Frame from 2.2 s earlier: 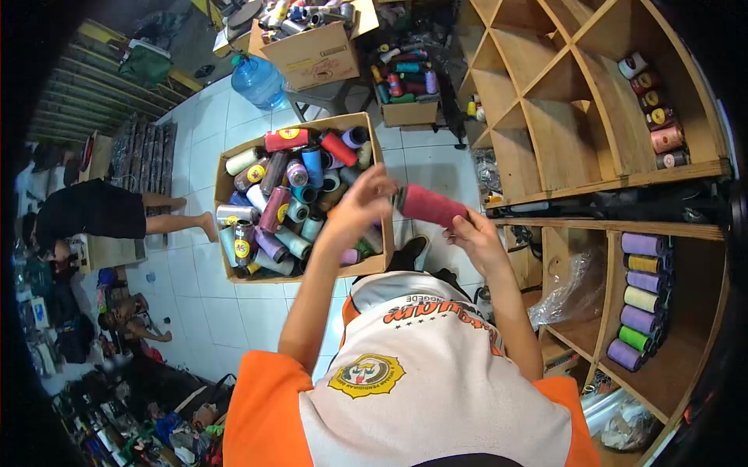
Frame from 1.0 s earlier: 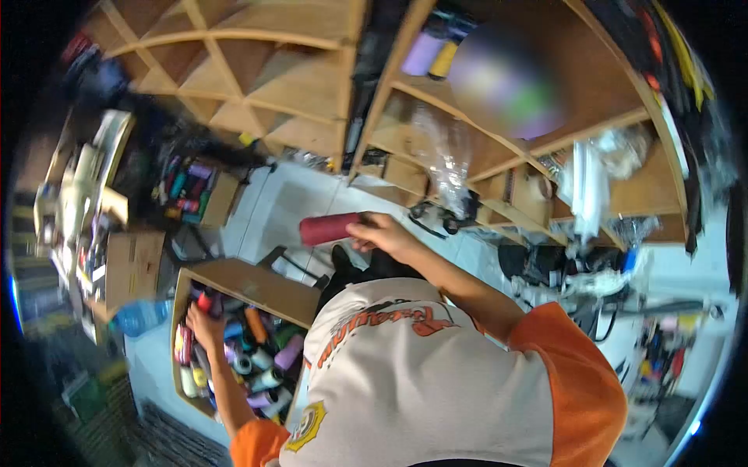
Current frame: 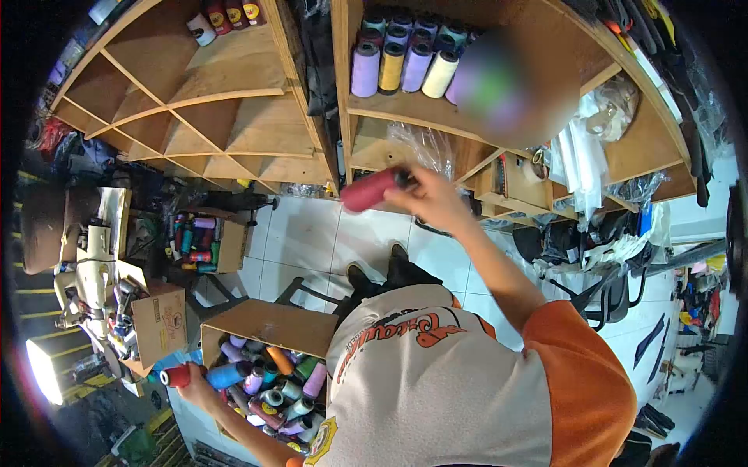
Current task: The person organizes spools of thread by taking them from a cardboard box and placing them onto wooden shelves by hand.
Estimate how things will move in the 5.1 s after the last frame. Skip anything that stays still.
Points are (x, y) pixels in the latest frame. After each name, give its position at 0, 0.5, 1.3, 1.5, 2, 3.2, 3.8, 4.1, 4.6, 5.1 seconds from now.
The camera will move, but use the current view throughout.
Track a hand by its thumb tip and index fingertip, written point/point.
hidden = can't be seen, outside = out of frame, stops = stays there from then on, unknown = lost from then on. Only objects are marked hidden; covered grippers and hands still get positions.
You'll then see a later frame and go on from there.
maroon thread spool: (373, 189) (388, 87) (402, 85) stops
red thread spool: (178, 376) (285, 271) (326, 252) (323, 252) (332, 233) (360, 222) (414, 178) (481, 110) (458, 94) (458, 95)
blue thread spool: (228, 375) (309, 304) (343, 292) (340, 292) (339, 267) (435, 87) stops
left hand: (195, 363)/(186, 363) (297, 260)/(297, 261) (339, 243)/(337, 243) (338, 247)/(333, 246) (339, 225)/(343, 228) (369, 218)/(368, 217) (438, 194)/(423, 176) (432, 196)/(404, 168) (399, 221)/(374, 197) (246, 313)/(246, 310)
right hand: (388, 196)/(393, 171) (385, 81)/(399, 59) (397, 92)/(417, 83) (401, 93)/(421, 80) (383, 222)/(373, 188) (422, 105)/(446, 94) (417, 221)/(419, 193) (462, 137)/(478, 127) (444, 115)/(465, 107) (357, 258)/(353, 253)

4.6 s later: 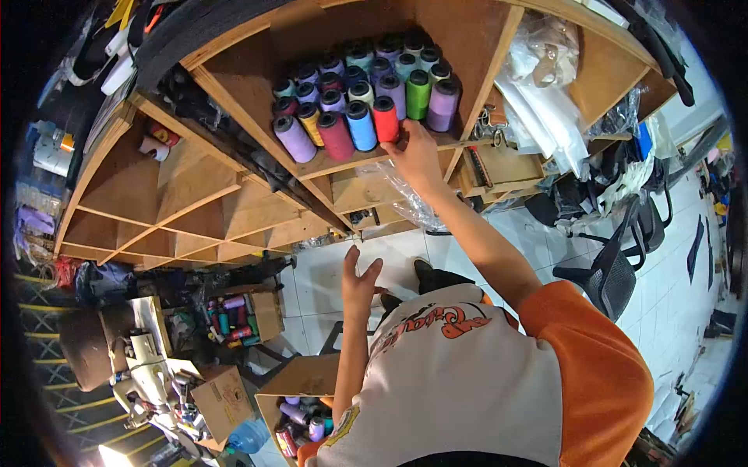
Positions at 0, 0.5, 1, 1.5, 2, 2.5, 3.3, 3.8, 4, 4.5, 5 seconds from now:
orange thread spool: (331, 405) (331, 405) (331, 405) (321, 415) (307, 379) (356, 254) (409, 110) (411, 117) stops
slim lavender thread spool: (293, 412) (293, 412) (293, 412) (293, 412) (293, 412) (273, 416) (333, 272) (355, 250) (355, 250) (326, 281) (307, 278)
left hand: (380, 263)/(355, 246) (282, 379)/(281, 377) (325, 410)/(318, 412) (329, 413)/(322, 419) (282, 413)/(283, 409) (283, 413)/(281, 420) (345, 285)/(336, 278) (367, 268)/(353, 254) (368, 269)/(354, 253) (314, 310)/(301, 295) (290, 412)/(286, 409)
right hand: (384, 146)/(401, 127) (361, 304)/(358, 300) (332, 323)/(327, 316) (344, 357)/(338, 350) (316, 389)/(304, 375) (360, 273)/(357, 249) (402, 127)/(421, 111) (411, 151)/(424, 136) (389, 218)/(388, 197) (325, 271)/(323, 256) (295, 271)/(288, 257)

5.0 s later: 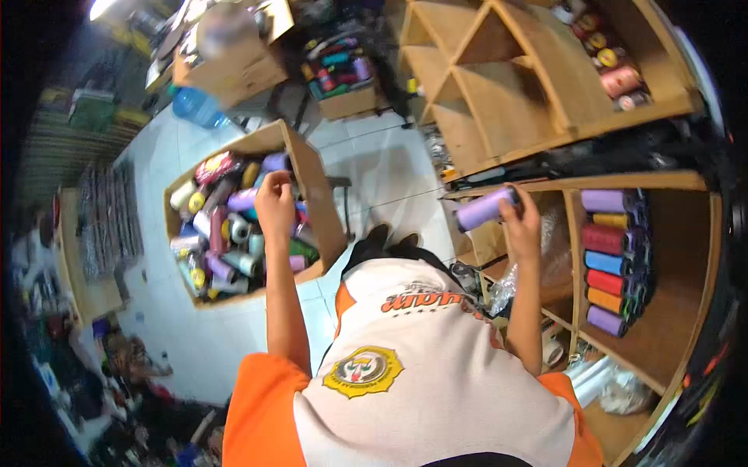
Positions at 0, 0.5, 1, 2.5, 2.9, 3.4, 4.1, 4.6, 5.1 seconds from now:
slim lavender thread spool: (486, 209) (482, 216) (480, 212) outside outside (427, 1) (421, 2) outside outside
lavender thread spool: (276, 162) (276, 162) (276, 162) outside outside outside (576, 0) outside outside
left hand: (285, 183)/(286, 176) (292, 204)/(286, 200) (280, 193)/(275, 191) outside outside (569, 1)/outside (565, 2)/outside outside outside
right hand: (501, 201)/(506, 186) (495, 209)/(500, 196) (492, 202)/(496, 191) outside outside/(456, 1) (437, 3)/(453, 14) (427, 6)/(446, 18) outside (436, 13)/(465, 23)

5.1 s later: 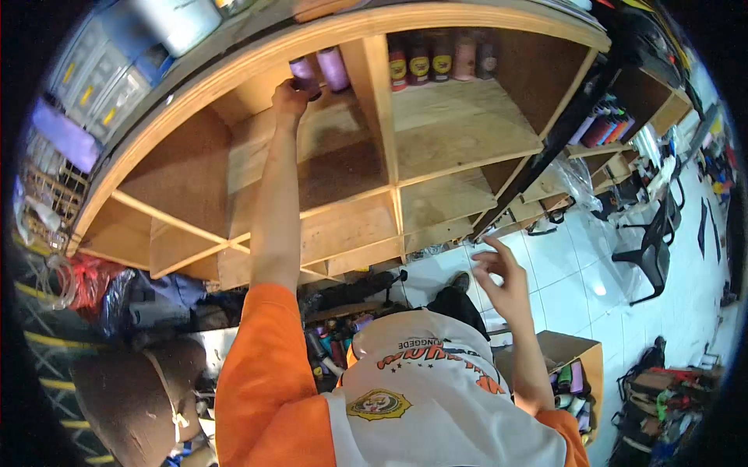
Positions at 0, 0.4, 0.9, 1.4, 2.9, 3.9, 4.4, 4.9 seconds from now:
wrapped purple spool with white label: hidden hidden hidden (542, 405) (488, 268) (396, 246) (408, 243) (415, 199)
wrapped maroon spool with yellow label: hidden hidden (563, 431) (563, 431) (614, 348) (395, 96) (386, 94) (407, 93)
left hand: (315, 87)/(301, 83) (323, 87)/(311, 83) (336, 139)/(340, 135) (513, 295)/(521, 294) (513, 296)/(508, 268) (417, 262)/(396, 243) (434, 256)/(410, 238) (448, 210)/(415, 192)
right hand: (475, 270)/(486, 239) (522, 301)/(530, 287) (557, 339)/(559, 334) (538, 408)/(552, 399) (624, 362)/(625, 347) (390, 80)/(387, 63) (380, 97)/(380, 65) (465, 215)/(440, 189)

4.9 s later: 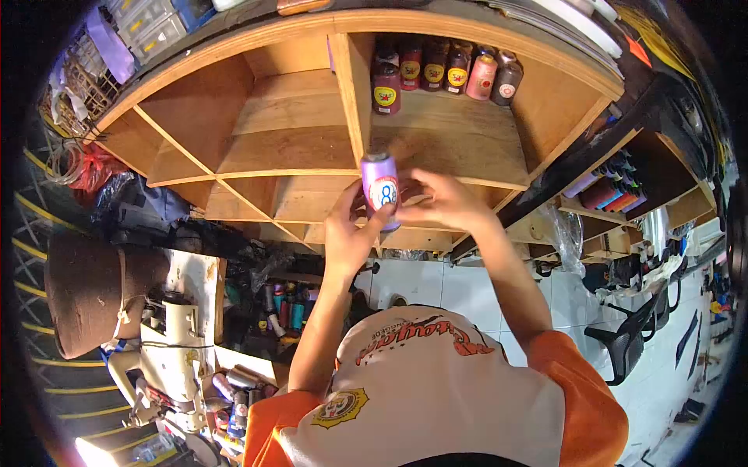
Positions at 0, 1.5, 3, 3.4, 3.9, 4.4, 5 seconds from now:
wrapped purple spool with white label: (381, 191) (386, 94) stops
wrapped red spool with yellow label: hidden hidden (431, 429) (433, 396) (385, 259) (339, 239) (378, 211)
wrapped brown spool with yellow label: hidden hidden (406, 457) (405, 454) (470, 300) (386, 131) (383, 130)
left hand: (388, 205)/(367, 180) (414, 266)/(416, 263) (420, 445)/(434, 434) (422, 412)/(436, 400) (379, 281)/(394, 258) (345, 259)/(343, 231) (388, 240)/(379, 210)
right hand: (401, 215)/(391, 185) (496, 269)/(504, 262) (415, 456)/(431, 453) (403, 455)/(412, 452) (468, 313)/(491, 294) (375, 136)/(396, 123) (390, 233)/(401, 209)

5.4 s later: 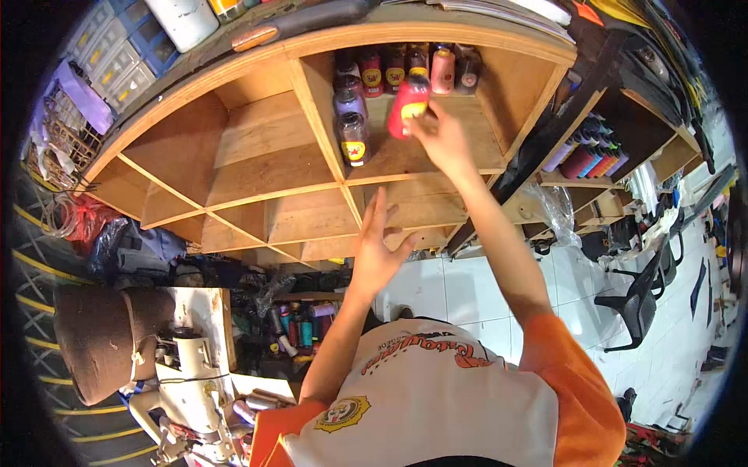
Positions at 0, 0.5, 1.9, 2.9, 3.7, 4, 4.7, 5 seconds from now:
wrapped red spool with yellow label: (409, 107) (374, 87) (377, 91) (377, 91) (377, 91) (377, 91) hidden hidden
wrapped brown spool with yellow label: hidden hidden (458, 449) (473, 434) (424, 358) (374, 301) (330, 283) (326, 283)
wrapped brown spool with yellow label: outside outside outside outside (452, 352) (418, 282) (377, 101) (379, 104)
left hand: (412, 235)/(381, 188) (379, 258)/(359, 223) (447, 371)/(456, 370) (470, 435)/(470, 428) (412, 359)/(440, 357) (359, 309)/(390, 294) (330, 294)/(341, 274) (325, 292)/(337, 277)
right hand: (405, 121)/(416, 106) (370, 98)/(382, 90) (454, 454)/(466, 453) outside (428, 375)/(458, 374) (401, 301)/(428, 279) (379, 115)/(389, 95) (381, 123)/(388, 98)

